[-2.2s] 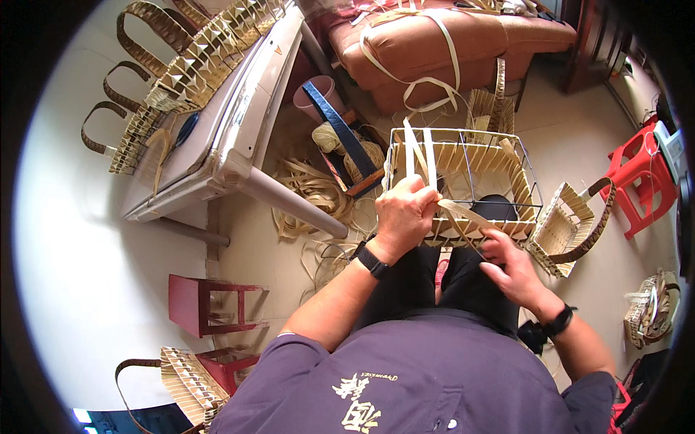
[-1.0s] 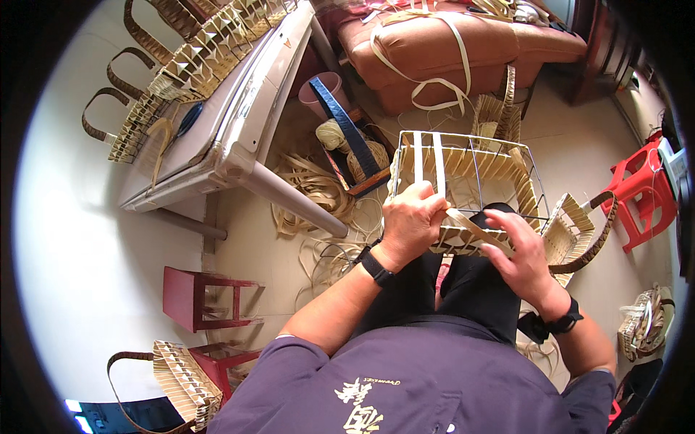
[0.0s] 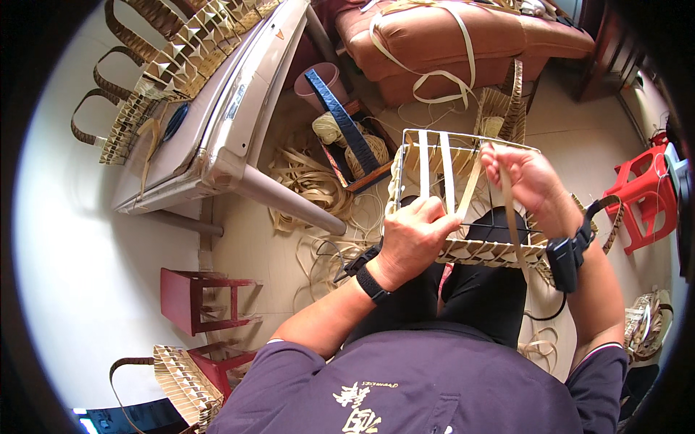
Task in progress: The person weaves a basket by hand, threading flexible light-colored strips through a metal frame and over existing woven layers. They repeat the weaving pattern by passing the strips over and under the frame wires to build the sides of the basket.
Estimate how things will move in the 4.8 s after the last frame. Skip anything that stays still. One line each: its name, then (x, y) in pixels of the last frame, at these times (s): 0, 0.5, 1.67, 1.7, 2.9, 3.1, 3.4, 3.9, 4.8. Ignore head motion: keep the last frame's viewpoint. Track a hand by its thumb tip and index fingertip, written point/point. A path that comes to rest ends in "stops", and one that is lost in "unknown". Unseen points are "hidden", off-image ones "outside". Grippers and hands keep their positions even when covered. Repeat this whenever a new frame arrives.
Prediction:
long light-colored weaving strip: (506, 190) (500, 194) (492, 269) (493, 270) (492, 262) (501, 280) (518, 236) (526, 170) (503, 209)
right hand: (507, 153)/(493, 156) (478, 251)/(483, 218) (518, 323)/(519, 315) (517, 327)/(519, 320) (503, 262)/(506, 236) (490, 249)/(478, 234) (519, 194)/(509, 183) (561, 172)/(540, 159) (461, 245)/(464, 216)

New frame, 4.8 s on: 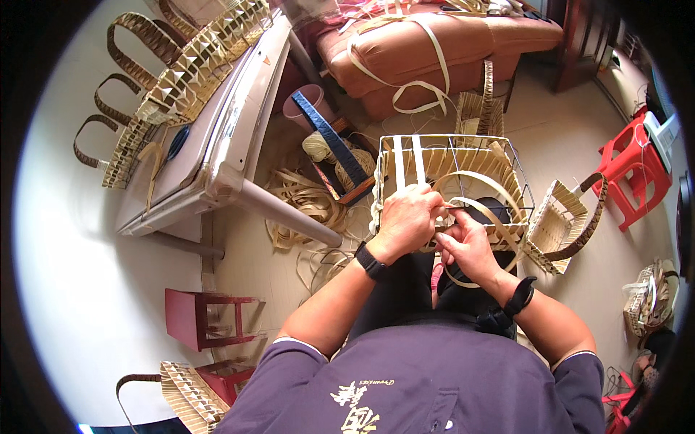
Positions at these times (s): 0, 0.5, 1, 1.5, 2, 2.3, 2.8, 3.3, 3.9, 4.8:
long light-colored weaving strip: (483, 201) (466, 237) (510, 264) (492, 215) (500, 269) (517, 281) (476, 264) (481, 214) (475, 272) (484, 277)
right hand: (448, 239)/(448, 213) (482, 266)/(480, 259) (560, 353)/(560, 354) (484, 273)/(487, 251) (541, 324)/(539, 322) (586, 390)/(587, 392) (500, 284)/(496, 266) (452, 235)/(449, 233) (496, 323)/(486, 322) (543, 306)/(527, 296)

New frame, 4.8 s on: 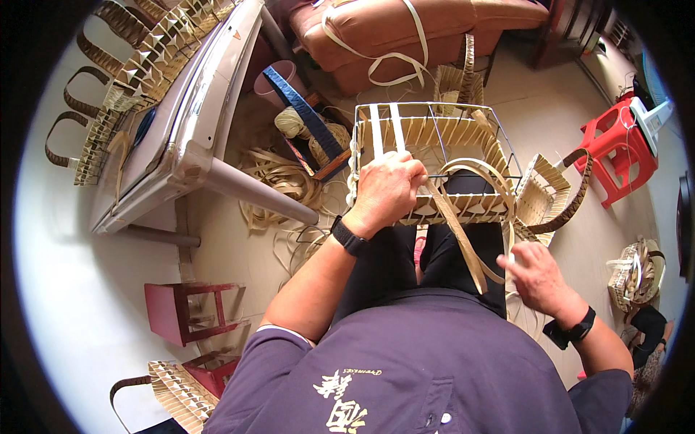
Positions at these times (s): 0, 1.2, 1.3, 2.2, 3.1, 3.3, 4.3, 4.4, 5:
long light-colored weaving strip: (469, 250) (466, 248) (463, 246) (444, 217) (478, 249) (484, 247) (461, 246) (463, 242) (462, 237)
right hand: (530, 279)/(514, 268) (501, 309)/(497, 297) (497, 305)/(493, 288) (432, 255)/(418, 235) (538, 323)/(532, 329) (529, 294)/(534, 299) (449, 245)/(454, 248) (476, 263)/(479, 262) (481, 241)/(480, 239)

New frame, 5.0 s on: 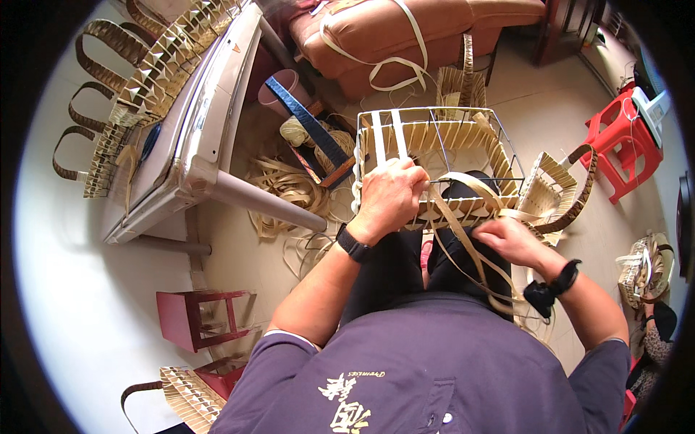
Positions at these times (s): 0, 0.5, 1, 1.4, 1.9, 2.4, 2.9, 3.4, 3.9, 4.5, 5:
long light-colored weaving strip: (469, 241) (468, 227) (469, 219) (481, 216) (460, 228) (471, 248) (496, 263) (449, 217) (487, 237) (487, 266) (450, 212)
right hand: (489, 245)/(488, 242) (488, 242)/(490, 247) (489, 238)/(492, 232) (522, 228)/(527, 225) (480, 250)/(477, 233) (511, 291)/(509, 288) (570, 349)/(571, 346) (455, 226)/(466, 218) (526, 283)/(528, 285) (542, 333)/(542, 334) (455, 221)/(464, 208)

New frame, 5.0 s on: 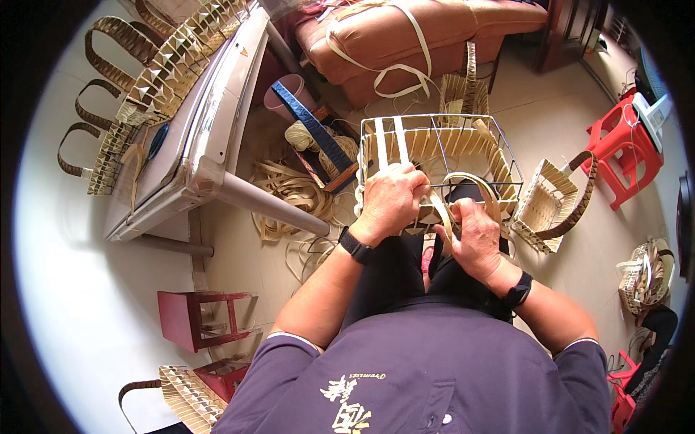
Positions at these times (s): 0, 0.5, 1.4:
long light-colored weaving strip: (450, 217) (490, 249) (464, 223)
right hand: (454, 226)/(463, 213) (545, 313)/(538, 307) (484, 242)/(478, 230)

